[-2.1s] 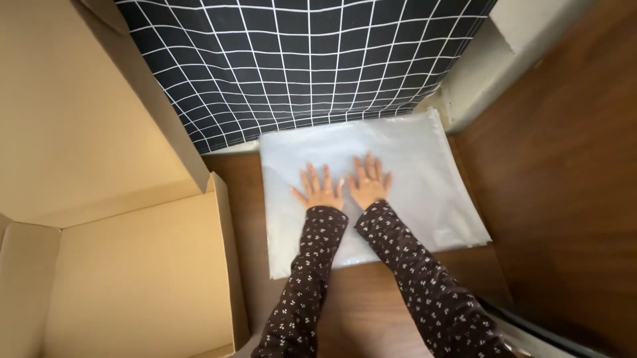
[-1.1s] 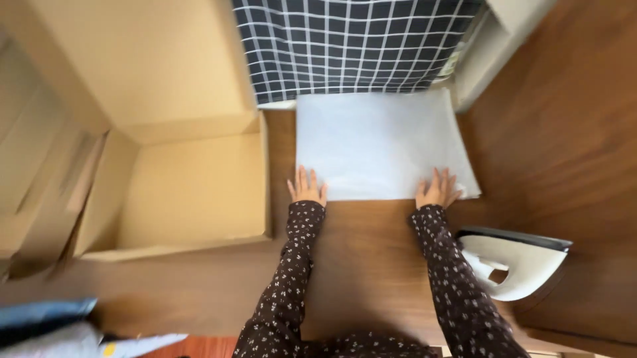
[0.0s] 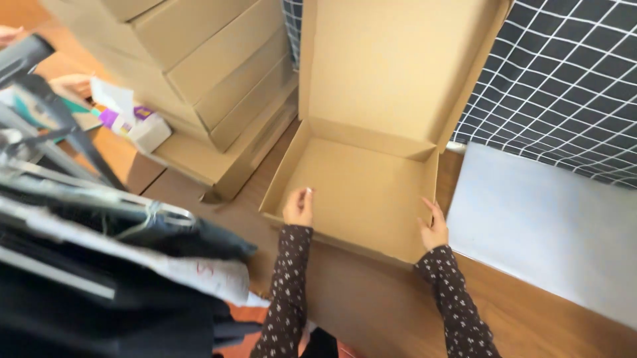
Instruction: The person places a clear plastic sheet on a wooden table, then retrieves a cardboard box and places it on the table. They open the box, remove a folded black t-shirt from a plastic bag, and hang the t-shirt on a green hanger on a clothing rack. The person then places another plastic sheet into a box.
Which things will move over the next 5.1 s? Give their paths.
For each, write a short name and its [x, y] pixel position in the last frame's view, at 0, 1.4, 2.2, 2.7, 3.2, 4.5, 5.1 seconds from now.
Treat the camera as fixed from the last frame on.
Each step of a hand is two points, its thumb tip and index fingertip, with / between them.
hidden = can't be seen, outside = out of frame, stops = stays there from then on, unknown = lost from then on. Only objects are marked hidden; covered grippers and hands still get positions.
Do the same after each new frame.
brown cardboard mailer box: [366, 164] [367, 193] [361, 231] [357, 244] [362, 246] [357, 249] [350, 143]
left hand: [309, 191]/[309, 189] [279, 155]/[283, 150] [266, 298]/[271, 272] [268, 317]/[267, 288] [267, 324]/[278, 286] [269, 304]/[243, 286] [277, 167]/[280, 170]
right hand: [419, 220]/[425, 199] [466, 214]/[495, 185] [471, 315]/[462, 294] [456, 333]/[451, 306] [467, 319]/[459, 302] [435, 342]/[442, 313] [406, 214]/[411, 202]

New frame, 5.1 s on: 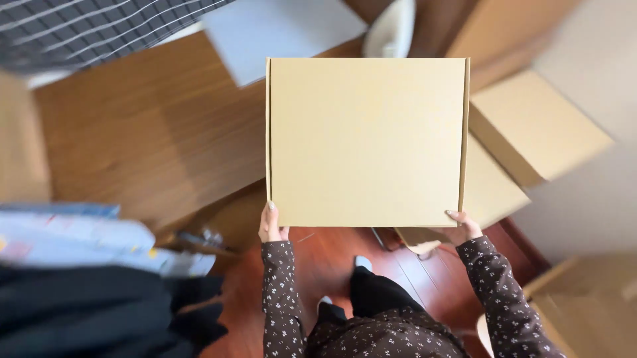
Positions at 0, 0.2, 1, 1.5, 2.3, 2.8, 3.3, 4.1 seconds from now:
brown cardboard mailer box: [366, 142] [356, 94] [382, 90] [410, 77] [488, 31] stops
brown cardboard mailer box: [488, 191] [488, 191] [488, 191] [488, 191] [488, 191] [364, 98] [384, 90] outside
left hand: [272, 205]/[269, 200] [282, 146]/[275, 140] [288, 117]/[293, 116] [287, 108]/[292, 107] [279, 105]/[282, 104] [276, 103]/[280, 104] [274, 116]/[277, 115] [298, 329]/[295, 293]
right hand: [449, 219]/[445, 199] [424, 146]/[418, 136] [388, 129]/[403, 125] [398, 121]/[419, 121] [398, 141]/[392, 153] [395, 135]/[399, 151] [421, 138]/[426, 145] [590, 339]/[555, 307]

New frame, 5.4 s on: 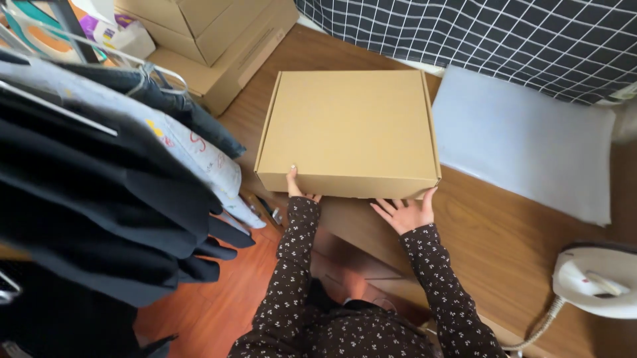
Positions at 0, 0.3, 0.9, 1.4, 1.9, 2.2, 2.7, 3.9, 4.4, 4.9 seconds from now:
brown cardboard mailer box: [349, 131] [351, 124] [353, 120] [355, 97] [347, 77] stops
clear plastic zip bag: hidden hidden hidden [337, 130] [337, 130] [337, 130] [337, 130] [337, 145] [337, 138] [343, 134]
folded pale grey garment: hidden hidden hidden [330, 130] [330, 130] [330, 130] [330, 130] [332, 144] [332, 136] [332, 129]
left hand: [293, 169]/[293, 183] [294, 156]/[293, 184] [290, 169]/[296, 169] [244, 89]/[266, 86] [246, 20]/[264, 26] [250, 6]/[268, 11] [273, 69]/[288, 72] [299, 159]/[279, 148] [295, 128]/[283, 136] [283, 117]/[268, 96]
right hand: [436, 185]/[401, 183] [430, 183]/[395, 187] [406, 180]/[399, 181] [438, 66]/[423, 84] [465, 11]/[471, 14] [477, 3]/outside [466, 70]/[467, 65] [372, 165]/[393, 144] [384, 147]/[398, 138] [412, 116]/[417, 93]

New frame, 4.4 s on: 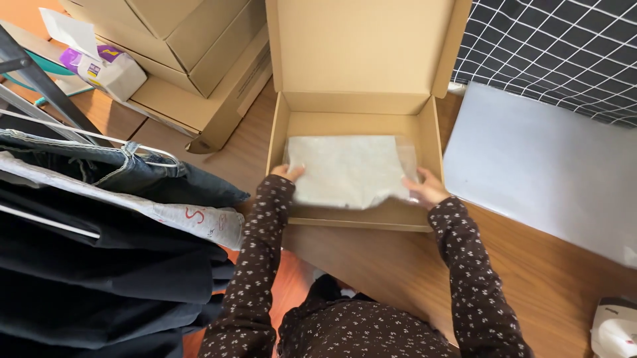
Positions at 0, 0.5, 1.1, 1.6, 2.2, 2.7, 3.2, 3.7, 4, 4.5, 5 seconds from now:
clear plastic zip bag: [350, 172] [359, 178] [358, 191] [366, 191] [362, 192] [356, 194] [360, 202] [358, 196] [364, 188] [369, 167] [353, 167]
left hand: [305, 168]/[291, 172] [291, 163]/[274, 139] [270, 197]/[264, 181] [289, 200]/[284, 184] [297, 208]/[295, 210] [302, 215]/[304, 219] [305, 219]/[307, 226] [307, 222]/[305, 226] [310, 213]/[306, 213] [295, 185]/[295, 186] [320, 193]/[311, 184]
right hand: [403, 183]/[417, 168] [437, 157]/[442, 129] [457, 190]/[454, 163] [467, 180]/[460, 184] [456, 180]/[455, 181] [391, 210]/[392, 205] [327, 238]/[316, 234] [328, 226]/[330, 226] [325, 230]/[326, 227] [335, 175]/[334, 173] [330, 178]/[333, 168]

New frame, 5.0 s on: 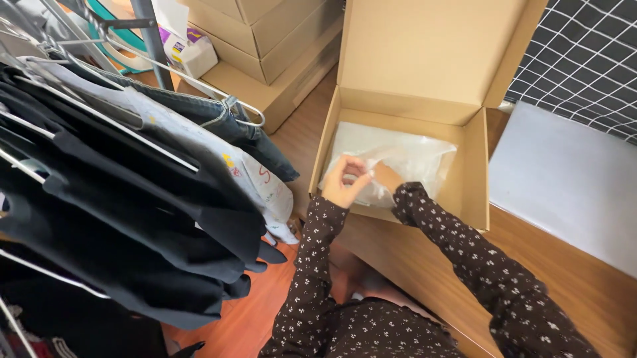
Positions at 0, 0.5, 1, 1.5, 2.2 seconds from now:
clear plastic zip bag: [393, 161] [388, 169] [386, 169] [469, 150] [412, 148]
folded pale grey garment: [383, 157] [380, 155] [377, 157] [438, 146] outside
left hand: [368, 172]/[360, 164] [324, 153]/[327, 157] [320, 144]/[322, 146] [378, 108]/[376, 107] [333, 124]/[325, 123]
right hand: [364, 173]/[368, 165] [358, 201]/[357, 168] [374, 145]/[377, 142] [446, 134]/[458, 131] outside

